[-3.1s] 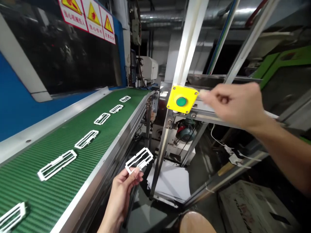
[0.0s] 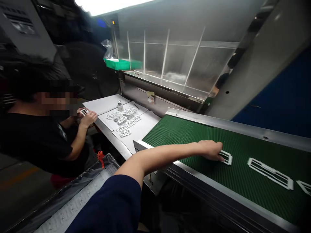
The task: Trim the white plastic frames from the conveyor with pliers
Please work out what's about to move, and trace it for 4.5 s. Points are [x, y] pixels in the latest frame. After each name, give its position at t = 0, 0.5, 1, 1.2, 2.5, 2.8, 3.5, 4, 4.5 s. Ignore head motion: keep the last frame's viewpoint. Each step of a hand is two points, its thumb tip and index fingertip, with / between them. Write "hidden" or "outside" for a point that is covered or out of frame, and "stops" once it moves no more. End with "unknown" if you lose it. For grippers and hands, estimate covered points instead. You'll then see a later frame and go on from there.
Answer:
white plastic frame: [224, 157] [137, 160] [121, 213] [123, 209] [141, 204] [142, 203] [138, 203] [140, 205] [145, 215]
pliers with tan handles: hidden [150, 172] [146, 172] [146, 176] [154, 193] [156, 192] [158, 185] [155, 187] [157, 198]
left hand: [227, 160]/[220, 150] [144, 159]/[144, 155] [115, 201]/[125, 189] [116, 201]/[125, 188] [135, 196]/[140, 183] [137, 196]/[141, 183] [132, 196]/[135, 180] [133, 197]/[137, 182] [138, 200]/[139, 198]

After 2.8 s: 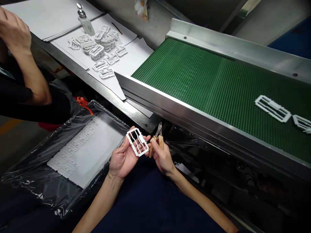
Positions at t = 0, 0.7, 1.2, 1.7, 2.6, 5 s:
white plastic frame: [138, 142] [133, 142] [135, 144] [139, 150] [144, 168] hidden
pliers with tan handles: [157, 138] [164, 132] [158, 134] [157, 144] [161, 161] [142, 117]
left hand: [131, 138]/[134, 127] [124, 139]/[126, 125] [125, 141]/[129, 127] [131, 142]/[133, 140] [145, 158]/[143, 164] [34, 218]/[48, 211]
right hand: [153, 140]/[150, 141] [149, 151]/[153, 143] [148, 148]/[152, 143] [151, 151]/[155, 148] [169, 169]/[162, 157] [139, 119]/[146, 114]

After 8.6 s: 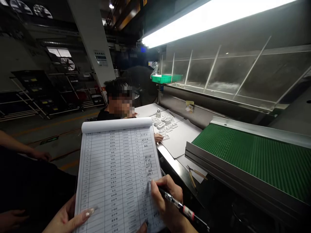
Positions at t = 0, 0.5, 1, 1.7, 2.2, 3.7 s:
black pen: [181, 207] [178, 210] [174, 208] [173, 210] [172, 209] [173, 205]
pad of printed paper forms: [118, 178] [118, 185] [116, 184] [115, 182] stops
left hand: [88, 205]/[89, 183] [92, 210]/[93, 196] [90, 211]/[93, 197] [90, 215]/[93, 196] [88, 213]/[92, 195] [89, 212]/[93, 193]

